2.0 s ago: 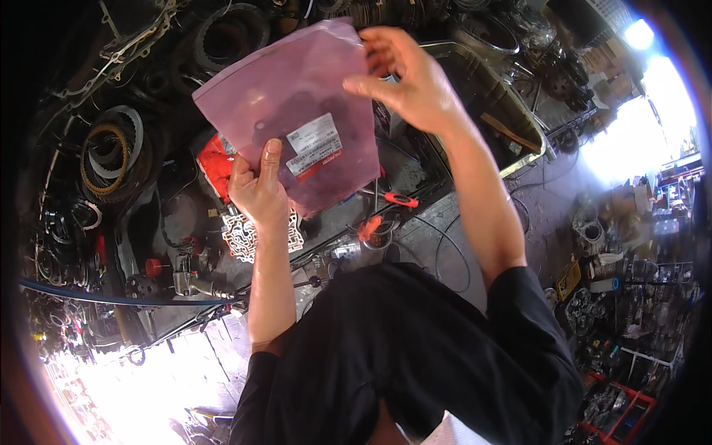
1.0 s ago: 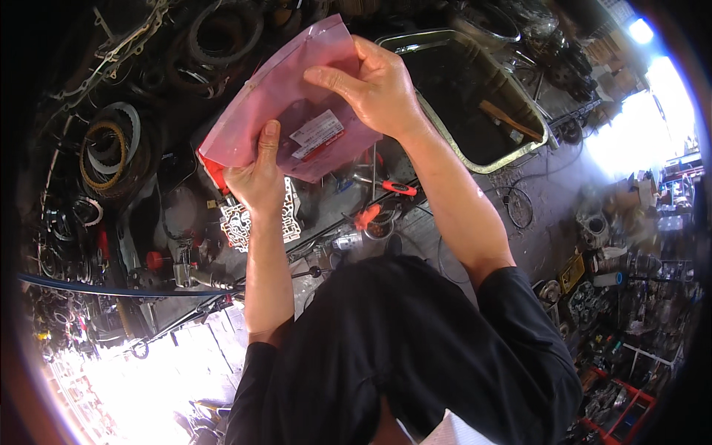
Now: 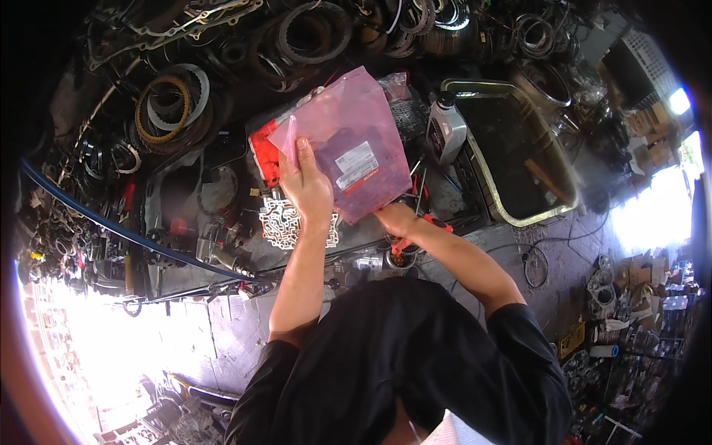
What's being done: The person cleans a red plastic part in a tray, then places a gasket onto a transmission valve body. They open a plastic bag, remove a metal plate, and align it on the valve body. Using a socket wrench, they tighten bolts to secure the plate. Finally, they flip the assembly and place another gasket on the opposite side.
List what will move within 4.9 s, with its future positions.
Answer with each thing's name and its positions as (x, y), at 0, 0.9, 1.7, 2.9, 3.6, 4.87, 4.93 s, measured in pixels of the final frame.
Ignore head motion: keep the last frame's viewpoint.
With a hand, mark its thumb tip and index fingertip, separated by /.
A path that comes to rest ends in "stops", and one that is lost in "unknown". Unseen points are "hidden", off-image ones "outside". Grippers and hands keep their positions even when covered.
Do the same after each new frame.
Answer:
pink plastic bag with label: (345, 145) (393, 139) (375, 141) (406, 123) (401, 136) (363, 129) (363, 129)
left hand: (301, 140)/(302, 126) (354, 129)/(350, 123) (357, 141)/(355, 129) (366, 137)/(363, 131) (373, 136)/(361, 130) (358, 136)/(358, 139) (358, 137)/(358, 139)
right hand: (383, 219)/(380, 214) (408, 157)/(407, 148) (380, 164)/(382, 158) (384, 142)/(377, 162) (383, 155)/(385, 160) (381, 166)/(369, 180) (380, 167)/(369, 181)

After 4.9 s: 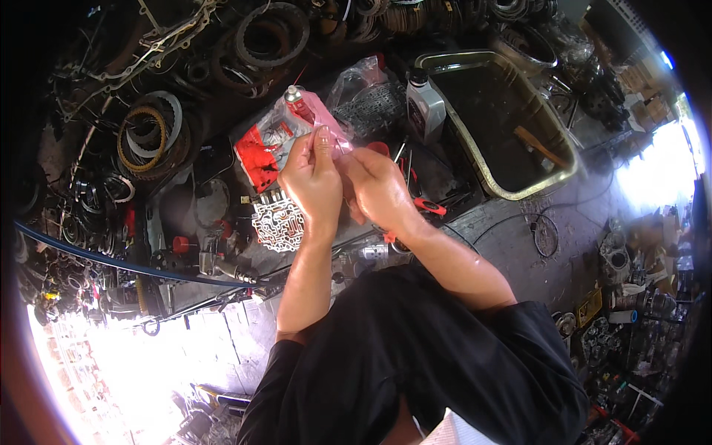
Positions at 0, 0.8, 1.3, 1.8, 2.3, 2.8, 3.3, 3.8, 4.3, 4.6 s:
pink plastic bag with label: (326, 125) (329, 138) (330, 133) (334, 137) (325, 131) (330, 166) (334, 136) (338, 133) (351, 155) (344, 145)
thin metal blade: hidden hidden hidden hidden (351, 151) (364, 139) (359, 148) (355, 158) (375, 131) (368, 159)
left hand: (321, 133)/(324, 135) (322, 138)/(321, 137) (330, 138)/(328, 139) (333, 139)/(332, 139) (340, 140)/(337, 141) (340, 149)/(337, 154) (330, 135)/(336, 150) (336, 141)/(343, 146) (341, 151)/(347, 162) (340, 147)/(344, 162)
right hand: (349, 160)/(340, 176) (350, 165)/(348, 168) (353, 165)/(352, 171) (355, 162)/(353, 171) (357, 166)/(355, 170) (364, 157)/(362, 167) (362, 169)/(360, 184) (361, 167)/(359, 179) (378, 151)/(378, 153) (375, 170)/(374, 176)

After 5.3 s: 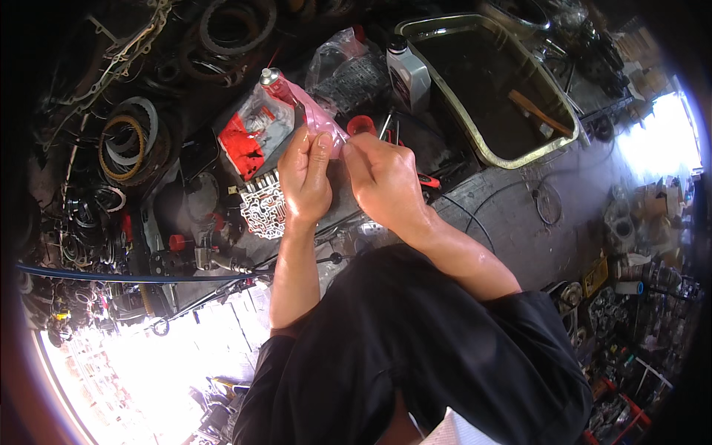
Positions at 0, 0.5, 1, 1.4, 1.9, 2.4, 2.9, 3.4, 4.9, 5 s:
pink plastic bag with label: (320, 120) (333, 110) (340, 105) (332, 100) (332, 105) (321, 104) (321, 131) (323, 137) (320, 113) (318, 95)
thin metal blade: (342, 135) (332, 134) (322, 133) (313, 130) (302, 127) hidden hidden hidden hidden hidden
left hand: (324, 132)/(329, 142) (341, 141)/(338, 135) (304, 122)/(305, 125) (294, 121)/(293, 122) (263, 90)/(282, 108) (261, 102)/(291, 115) (278, 109)/(284, 137) (313, 131)/(284, 146) (285, 130)/(281, 128) (293, 124)/(284, 126)
right hand: (348, 148)/(350, 155) (357, 137)/(350, 151) (333, 141)/(326, 143) (328, 146)/(320, 143) (319, 138)/(314, 149) (324, 114)/(340, 137) (319, 121)/(338, 136) (317, 116)/(336, 135) (342, 111)/(347, 95) (341, 90)/(340, 73)

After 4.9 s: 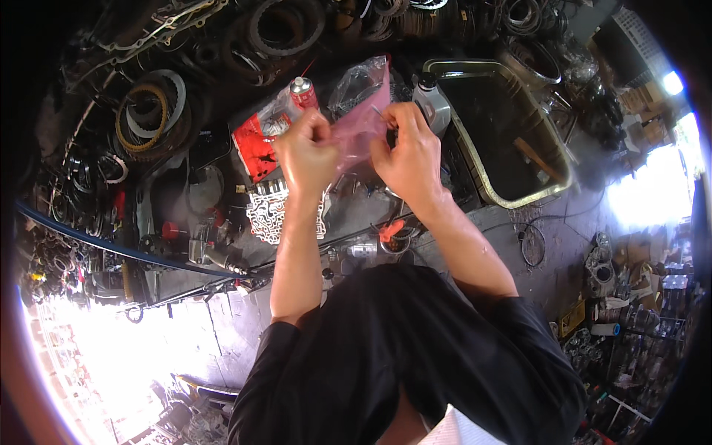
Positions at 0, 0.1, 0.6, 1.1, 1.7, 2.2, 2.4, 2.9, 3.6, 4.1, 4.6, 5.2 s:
pink plastic bag with label: (359, 131) (363, 115) (341, 120) (324, 134) (284, 63) (340, 101) (331, 115) (316, 133) (360, 149) (366, 120) (419, 149) (400, 157)
gray perforated metal plate: hidden hidden hidden hidden hidden hidden hidden hidden (347, 155) (279, 144) (236, 175) (273, 212)
left hand: (322, 139)/(320, 137) (333, 136)/(327, 135) (314, 88)/(312, 85) (279, 76)/(281, 76) (269, 58)/(267, 43) (324, 102)/(328, 80) (321, 110)/(322, 89) (277, 147)/(273, 94) (285, 167)/(278, 159) (199, 166)/(197, 159) (173, 221)/(149, 214) (213, 248)/(217, 248)
right hand: (380, 134)/(389, 121) (382, 115)/(386, 100) (347, 84)/(344, 73) (323, 104)/(318, 97) (333, 71)/(354, 61) (360, 92)/(371, 84) (419, 147)/(419, 139) (383, 149)/(372, 151) (447, 124)/(429, 122) (458, 105)/(440, 105) (462, 167)/(459, 163) (439, 176)/(466, 155)

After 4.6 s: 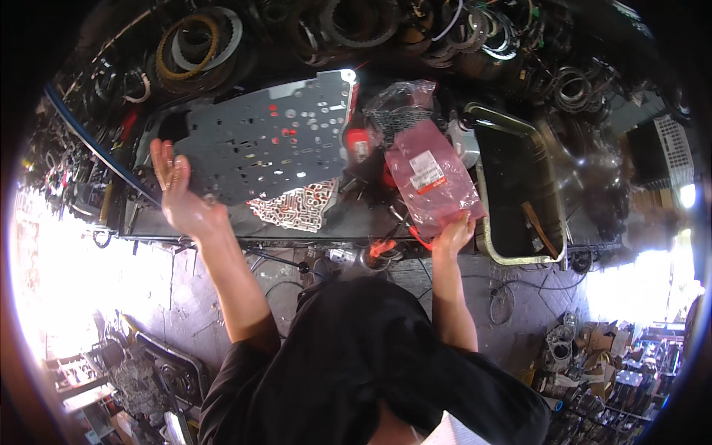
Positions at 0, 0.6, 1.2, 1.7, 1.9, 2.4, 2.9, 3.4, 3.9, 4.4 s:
pink plastic bag with label: (432, 180) (413, 181) (404, 179) stops
gray perforated metal plate: (261, 139) (283, 189) (282, 197) (298, 208) stops
left hand: (183, 159)/(160, 143) (210, 202)/(215, 203) (220, 199)/(217, 185) (260, 208)/(255, 200) (264, 206)/(256, 190) (266, 208)/(257, 190) (264, 207)/(257, 189) (258, 207)/(259, 193) (259, 207)/(258, 191) (264, 197)/(258, 189)
right hand: (468, 210)/(466, 206) (446, 212)/(476, 201) (321, 211)/(324, 200) (326, 223)/(341, 224) (328, 222)/(344, 222) (330, 220)/(348, 218) (331, 221)/(351, 219) (330, 220)/(344, 222) (330, 220)/(342, 223) (340, 211)/(356, 210)

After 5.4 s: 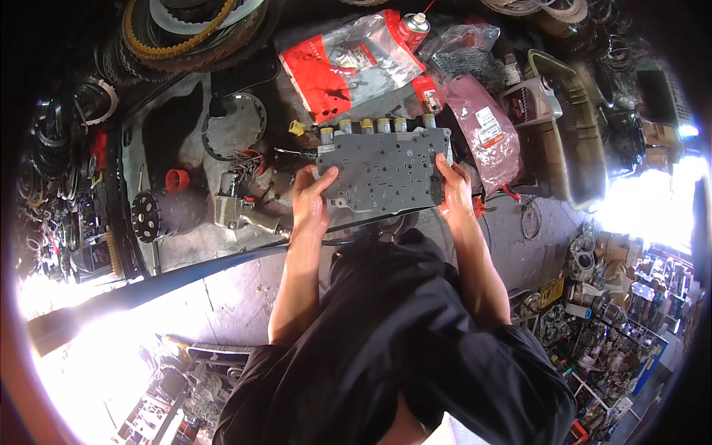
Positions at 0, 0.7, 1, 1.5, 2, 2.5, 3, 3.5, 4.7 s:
pink plastic bag with label: (485, 133) (488, 135) (488, 129) (514, 64) (465, 66) stops
gray perforated metal plate: (384, 170) (356, 91) (339, 94) (345, 105) (326, 114) (301, 127) (284, 136) (305, 144) (380, 165)
transmission valve body: (382, 161) (343, 83) (326, 85) (333, 93) (315, 105) (292, 118) (276, 128) (298, 137) (376, 157)
red plastic cap: hidden hidden hidden (472, 122) (472, 122) (470, 120) (394, 150) (405, 145) hidden
red plastic cap: hidden (388, 156) (388, 156) (388, 156) (388, 156) (388, 156) (347, 172) hidden hidden
left hand: (333, 171)/(325, 164) (271, 149)/(268, 124) (262, 161)/(258, 137) (269, 169)/(261, 142) (253, 183)/(243, 158) (244, 192)/(229, 174) (233, 200)/(222, 179) (262, 195)/(248, 174) (344, 181)/(331, 160)
right hand: (440, 155)/(431, 157) (463, 112)/(482, 95) (482, 135)/(492, 122) (523, 102)/(526, 98) (469, 126)/(480, 104) (472, 125)/(476, 116) (364, 179)/(366, 178) (398, 168)/(387, 152) (436, 142)/(426, 160)

